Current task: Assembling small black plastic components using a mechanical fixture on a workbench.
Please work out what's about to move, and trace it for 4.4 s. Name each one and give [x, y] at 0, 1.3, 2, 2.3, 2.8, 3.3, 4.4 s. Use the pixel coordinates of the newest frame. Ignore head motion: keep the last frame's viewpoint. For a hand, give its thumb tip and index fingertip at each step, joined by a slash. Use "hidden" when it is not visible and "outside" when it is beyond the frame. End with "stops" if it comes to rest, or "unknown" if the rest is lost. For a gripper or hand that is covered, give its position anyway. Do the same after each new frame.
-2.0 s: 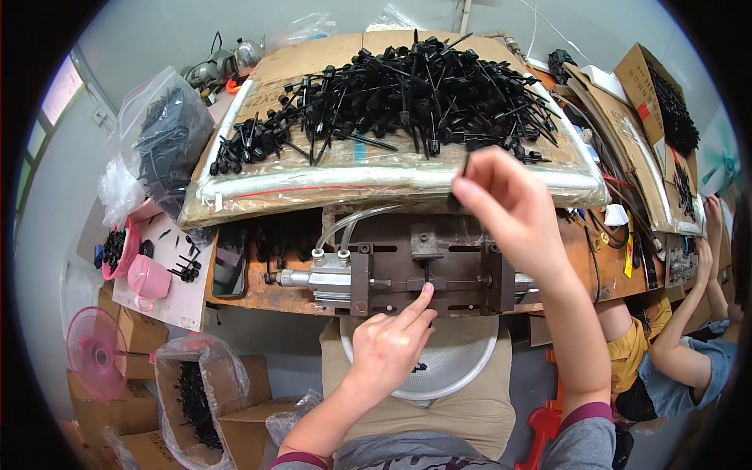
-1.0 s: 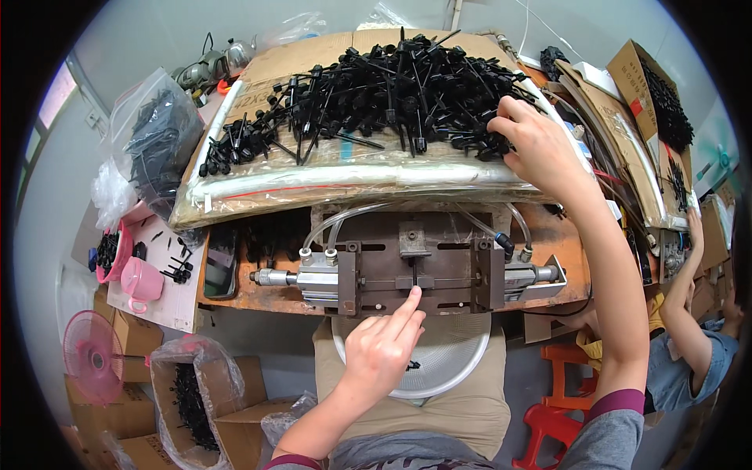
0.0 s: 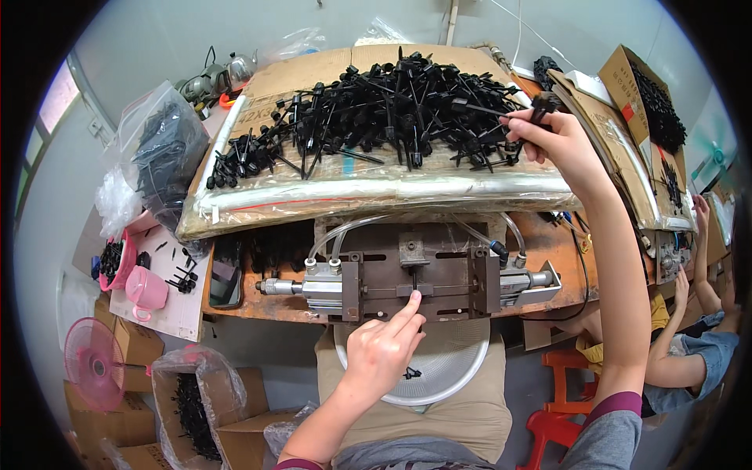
black plastic stem with cap: [415, 282] [414, 283] [414, 300] hidden hidden hidden hidden
bunch of black plastic stems: [529, 109] [514, 320] [473, 330] [478, 338] [499, 351] [470, 354] [483, 359]
black plastic stem with cap: hidden hidden hidden [424, 326] [415, 284] [415, 299] hidden
left hand: [420, 338]/[417, 325] [415, 337]/[417, 320] [452, 391]/[442, 363] [434, 373]/[431, 350] [417, 336]/[417, 321] [444, 356]/[443, 337] [431, 358]/[432, 331]
right hand: [514, 125]/[508, 126] [488, 327]/[480, 316] [458, 347]/[456, 319] [457, 336]/[457, 311] [473, 336]/[475, 315] [452, 347]/[445, 328] [474, 344]/[473, 329]

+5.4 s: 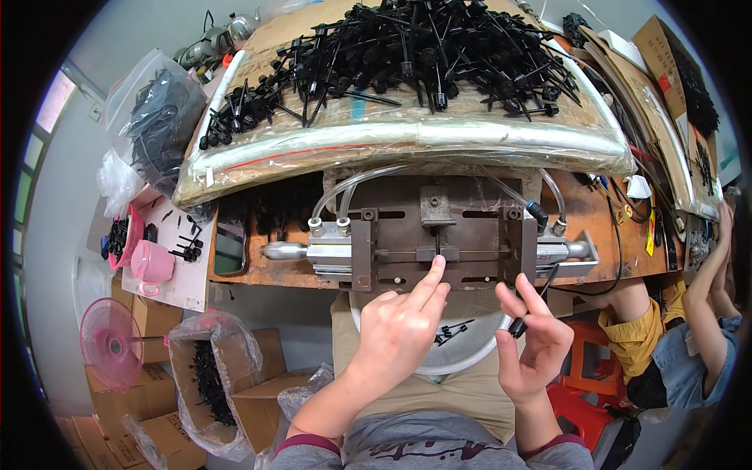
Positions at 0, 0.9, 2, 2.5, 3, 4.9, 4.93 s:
bunch of black plastic stems: [531, 305] [437, 246] hidden hidden hidden hidden hidden
left hand: [437, 307]/[440, 291] outside unknown
right hand: [498, 333]/[523, 314] [443, 305]/[441, 295] [411, 370]/[412, 363] [415, 359]/[415, 356] [413, 352]/[417, 349] [424, 352]/[424, 345] [425, 352]/[424, 344]

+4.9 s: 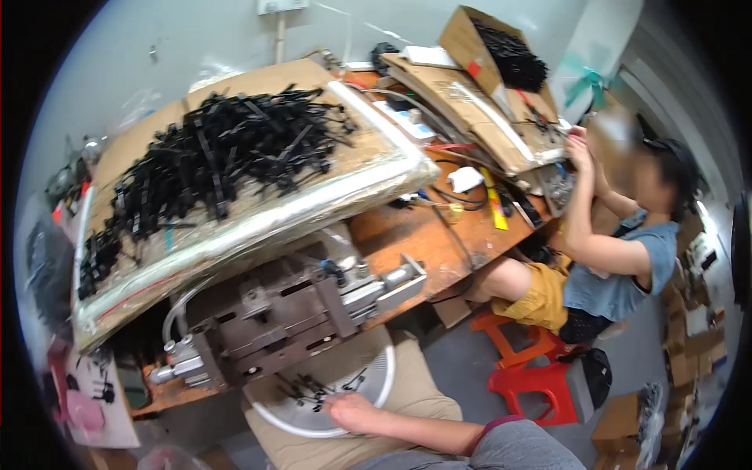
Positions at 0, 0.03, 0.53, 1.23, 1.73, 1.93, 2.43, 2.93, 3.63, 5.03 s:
bunch of black plastic stems: hidden hidden hidden hidden [293, 173] [292, 174] [282, 176] [310, 102] [298, 336] [354, 363]
right hand: [335, 415]/[332, 409] [336, 414]/[332, 408] [321, 420]/[315, 406] [326, 249]/[316, 231] [310, 158]/[288, 153] [303, 170]/[282, 160] [289, 178]/[278, 170] [296, 113]/[291, 108] [284, 350]/[291, 360] [344, 365]/[347, 359]

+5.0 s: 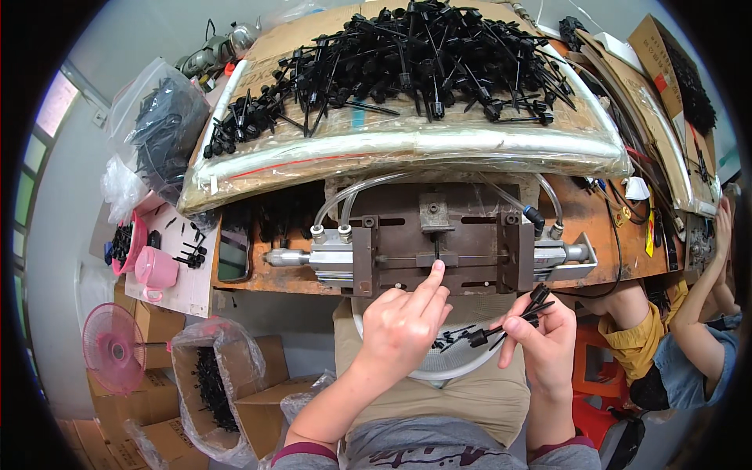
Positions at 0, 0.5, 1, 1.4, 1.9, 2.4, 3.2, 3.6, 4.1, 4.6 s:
bunch of black plastic stems: [512, 321] [501, 326] [548, 305] [552, 325] [514, 330] [483, 322] [541, 295] [514, 307] [440, 256] [438, 251]
black plastic stem with cap: [437, 251] [438, 270] hidden hidden hidden hidden hidden hidden hidden hidden
black plastic stem with cap: hidden hidden [436, 256] [437, 252] [438, 251] [423, 334] hidden hidden [386, 352] [398, 333]
left hand: [442, 309]/[439, 295] [468, 370]/[481, 347] [438, 320]/[438, 305] [440, 310]/[440, 296] [442, 308]/[440, 295] [455, 371]/[446, 316] [437, 310]/[439, 295] [437, 311]/[438, 295] [434, 384]/[422, 329] [401, 337]/[426, 325]
right hand: [506, 319]/[510, 314] [494, 318]/[493, 315] [546, 312]/[546, 293] [535, 317]/[534, 304] [505, 320]/[503, 303] [466, 326]/[468, 307] [526, 328]/[536, 290] [500, 326]/[510, 312] [450, 319]/[447, 300] [451, 315]/[447, 298]

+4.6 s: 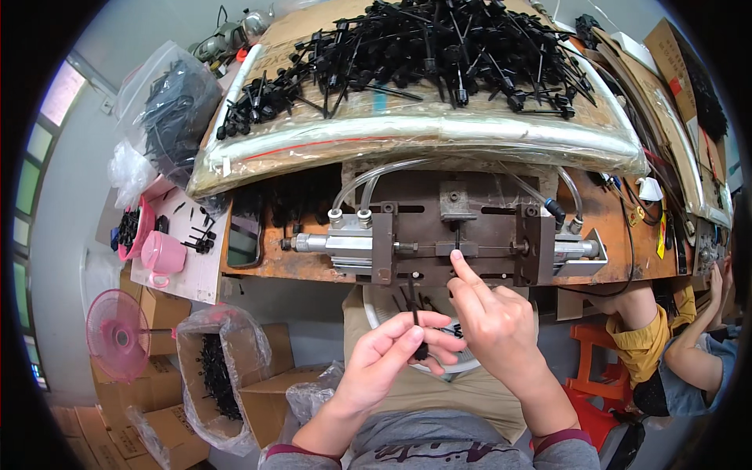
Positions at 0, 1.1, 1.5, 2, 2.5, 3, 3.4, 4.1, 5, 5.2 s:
black plastic stem with cap: [416, 323] [459, 330] [492, 406] [125, 59] hidden hidden hidden hidden hidden hidden
black plastic stem with cap: hidden hidden hidden hidden hidden [260, 109] [247, 90] [483, 331] [493, 354] [496, 358]
left hand: [419, 327]/[443, 316] [466, 335]/[460, 337] [477, 367]/[467, 372] unknown
right hand: [468, 307]/[465, 289] [488, 287]/[470, 302] [645, 189]/[633, 187] [580, 298]/[564, 295] [544, 321]/[535, 311] [530, 331]/[523, 321] [522, 333]/[512, 323] [511, 336]/[500, 323] [527, 331]/[510, 319] [532, 331]/[518, 314]

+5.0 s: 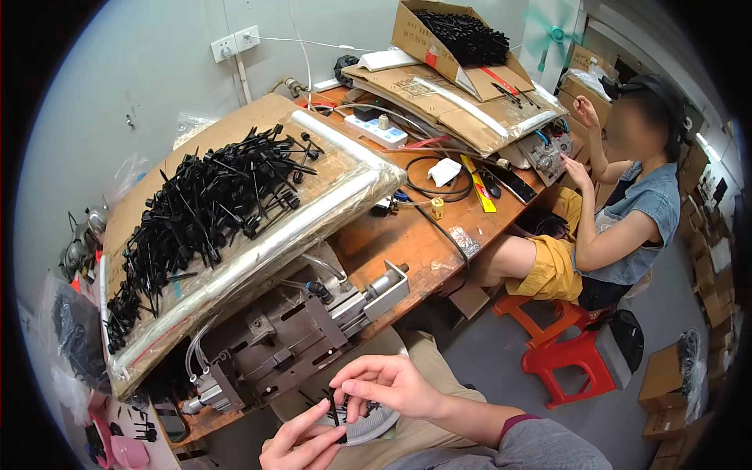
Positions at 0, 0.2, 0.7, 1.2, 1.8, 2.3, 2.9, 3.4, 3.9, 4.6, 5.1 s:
black plastic stem with cap: [335, 415] [337, 417] [343, 417] [346, 420] [361, 407] [359, 414] [357, 412] [353, 416] [352, 407] stops
left hand: [339, 441]/[339, 427] [340, 444]/[339, 430] [346, 446]/[345, 432] [347, 448]/[347, 435] [358, 453]/[362, 437] [359, 456]/[357, 439] [356, 455]/[355, 439] [354, 455]/[353, 439] [352, 451]/[350, 434] [361, 444]/[350, 427] [359, 446]/[349, 428]
right hand: [350, 385]/[334, 384] [351, 384]/[334, 378] [350, 381]/[333, 377] [349, 379]/[334, 374] [365, 378]/[351, 373] [357, 377]/[347, 377] [355, 381]/[346, 378] [354, 390]/[343, 385] [352, 384]/[341, 377] stops

